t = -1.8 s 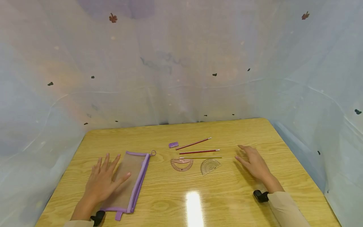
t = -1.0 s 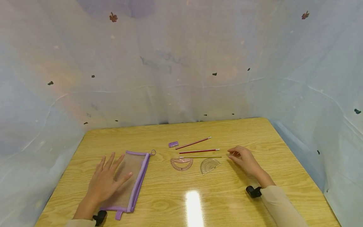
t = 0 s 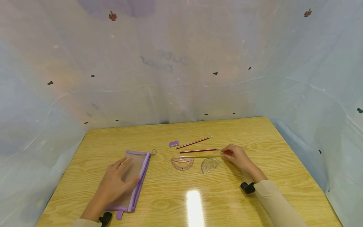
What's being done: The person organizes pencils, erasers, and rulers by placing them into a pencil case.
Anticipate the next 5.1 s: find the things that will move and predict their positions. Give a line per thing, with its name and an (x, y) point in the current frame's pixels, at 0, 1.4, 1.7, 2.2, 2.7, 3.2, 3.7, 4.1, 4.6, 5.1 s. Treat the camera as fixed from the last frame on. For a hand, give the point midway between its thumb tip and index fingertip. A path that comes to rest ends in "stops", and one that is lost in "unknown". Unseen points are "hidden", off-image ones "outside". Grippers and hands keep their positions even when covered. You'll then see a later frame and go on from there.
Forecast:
purple mesh pencil case: (132, 174) (134, 165) stops
left hand: (133, 169) (138, 181) (138, 180) stops

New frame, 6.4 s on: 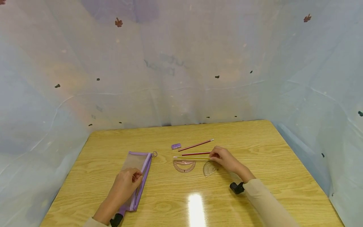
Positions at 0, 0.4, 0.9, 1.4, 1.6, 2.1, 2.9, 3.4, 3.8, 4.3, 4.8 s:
yellow pencil: (193, 158) (189, 158) (185, 158) (181, 159) (179, 160) (174, 161) (168, 161) (165, 162) (161, 163) (157, 163) (154, 163)
right hand: (207, 159) (203, 159) (199, 160) (195, 160) (193, 161) (188, 162) (181, 163) (178, 163) (175, 165) (170, 166) (165, 166)

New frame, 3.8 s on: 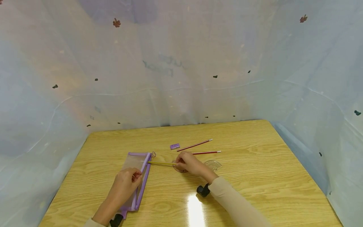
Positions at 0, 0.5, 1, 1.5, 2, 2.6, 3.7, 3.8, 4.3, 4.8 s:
yellow pencil: (159, 163) (156, 164) (153, 163) (151, 163) (150, 163) (149, 164) (146, 170) (146, 170) (145, 173) (144, 176)
right hand: (174, 165) (169, 166) (164, 166) (160, 166) (157, 166) (154, 169) (148, 174) (147, 175) (144, 177) (142, 180)

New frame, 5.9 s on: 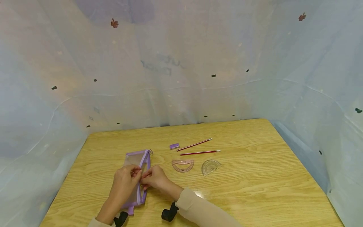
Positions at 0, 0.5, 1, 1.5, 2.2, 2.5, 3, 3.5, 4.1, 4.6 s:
right hand: (137, 182) (138, 180) (143, 176) (151, 168) (163, 161) (168, 159) (177, 154) (182, 153) (192, 149) (200, 148)

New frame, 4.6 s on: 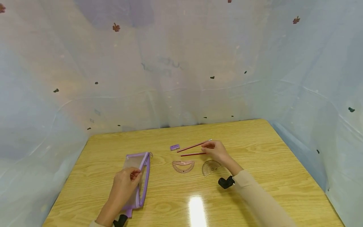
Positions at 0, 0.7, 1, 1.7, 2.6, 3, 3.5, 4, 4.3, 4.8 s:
right hand: (200, 148) (207, 149) (209, 149) (209, 151) stops

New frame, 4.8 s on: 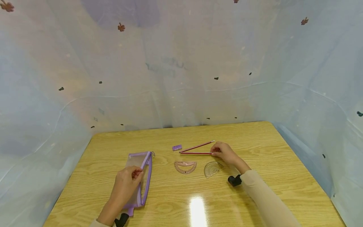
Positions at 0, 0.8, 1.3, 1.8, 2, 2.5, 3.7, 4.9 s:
red striped pencil: (200, 153) (196, 154) (191, 155) (188, 156) (185, 156) (181, 158) (168, 161) (160, 159)
right hand: (209, 153) (205, 154) (201, 155) (198, 155) (196, 156) (191, 158) (179, 161) (170, 162)

